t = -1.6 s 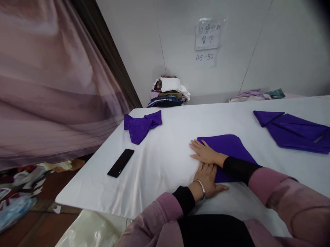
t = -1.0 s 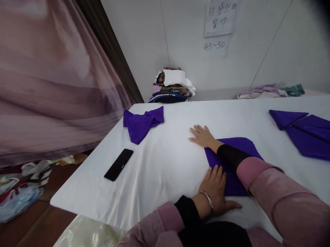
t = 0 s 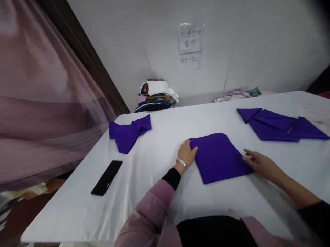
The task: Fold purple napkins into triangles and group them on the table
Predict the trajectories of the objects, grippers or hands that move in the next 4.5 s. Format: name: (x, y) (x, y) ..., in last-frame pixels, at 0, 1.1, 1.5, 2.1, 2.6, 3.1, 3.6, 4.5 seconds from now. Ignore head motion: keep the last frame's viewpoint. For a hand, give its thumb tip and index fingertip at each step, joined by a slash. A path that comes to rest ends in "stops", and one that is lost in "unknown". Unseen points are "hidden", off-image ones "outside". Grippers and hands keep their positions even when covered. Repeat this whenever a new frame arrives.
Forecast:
purple napkin: (219, 156) (192, 155) stops
left hand: (197, 149)/(191, 141) (172, 159)/(170, 151) (183, 158)/(179, 149) unknown
right hand: (242, 157)/(241, 150) (195, 154)/(192, 143) (186, 183)/(183, 163) (205, 146)/(205, 140) (211, 141)/(211, 144) (209, 141)/(209, 139) (200, 152)/(202, 143) (193, 156)/(191, 144)

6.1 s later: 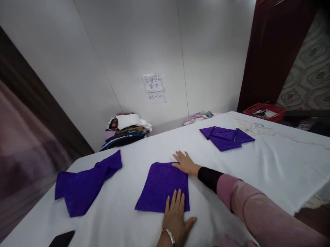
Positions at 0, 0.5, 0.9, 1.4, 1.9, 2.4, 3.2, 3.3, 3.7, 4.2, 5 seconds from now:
purple napkin: (165, 186) (165, 186) (165, 186) (165, 186) (170, 187) (178, 190) (181, 188) (180, 188) (180, 189) (180, 189) (176, 189)
right hand: (173, 165)/(173, 156) (176, 159)/(178, 152) (173, 177)/(171, 166) (185, 174)/(183, 163) (191, 219)/(184, 207) (209, 179)/(202, 175) (203, 189)/(199, 177) (205, 184)/(201, 175) (202, 181)/(199, 174) (193, 163)/(190, 158) (182, 183)/(181, 170)

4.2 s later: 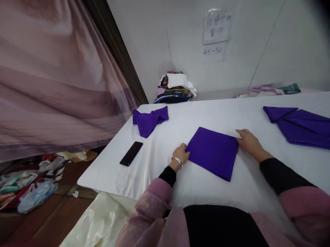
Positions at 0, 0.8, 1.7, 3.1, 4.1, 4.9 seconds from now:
left hand: (188, 152)/(187, 147) (204, 150)/(200, 141) unknown
right hand: (236, 137)/(233, 132) (216, 149)/(218, 138) (200, 138)/(199, 130) (216, 148)/(214, 137) (217, 171)/(211, 156) (232, 150)/(225, 142)

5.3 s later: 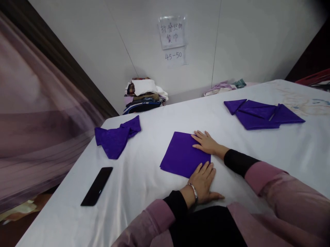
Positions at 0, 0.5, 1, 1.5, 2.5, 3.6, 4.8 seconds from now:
purple napkin: (188, 154) (188, 154) (191, 159) (192, 160) (193, 166) stops
left hand: (226, 200)/(217, 170) (227, 200)/(219, 169) (167, 165)/(163, 157) (168, 170)/(168, 162) (192, 186)/(185, 171) (173, 172)/(172, 163) (187, 150)/(185, 153)
right hand: (193, 147)/(191, 136) (200, 129)/(199, 127) (212, 142)/(212, 138) (208, 138)/(208, 139) (194, 189)/(184, 181) (190, 153)/(188, 143) (193, 154)/(192, 150)

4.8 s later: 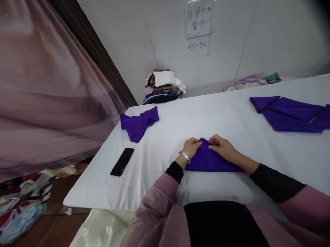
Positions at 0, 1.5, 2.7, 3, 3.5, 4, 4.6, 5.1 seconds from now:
left hand: (203, 142)/(200, 144) (201, 145)/(200, 140) (181, 161)/(179, 154) (179, 161)/(177, 156) (207, 154)/(204, 145) (213, 157)/(206, 144) (207, 158)/(206, 146) (212, 158)/(205, 144)
right hand: (209, 147)/(209, 143) (207, 142)/(203, 135) (204, 141)/(200, 136) (204, 141)/(199, 136) (204, 140)/(199, 134) (204, 140)/(199, 134) (203, 171)/(199, 154) (231, 174)/(225, 159)

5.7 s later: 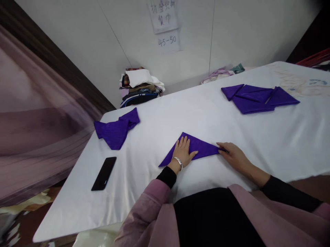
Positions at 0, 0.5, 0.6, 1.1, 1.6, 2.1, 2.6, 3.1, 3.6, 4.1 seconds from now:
left hand: (198, 151)/(190, 139) (197, 151)/(191, 139) (193, 150)/(190, 140) (165, 170)/(163, 165) (168, 168)/(168, 168) (165, 170)/(167, 170) (193, 165)/(185, 150) (194, 166)/(185, 151) (197, 167)/(187, 150) (197, 167)/(187, 151)
right hand: (220, 150)/(215, 144) (197, 157)/(191, 144) (191, 160)/(186, 144) (193, 160)/(188, 146) (196, 160)/(190, 146) (197, 161)/(190, 147) (196, 161)/(190, 147) (187, 154)/(183, 141) (187, 151)/(183, 141) (189, 156)/(184, 143)

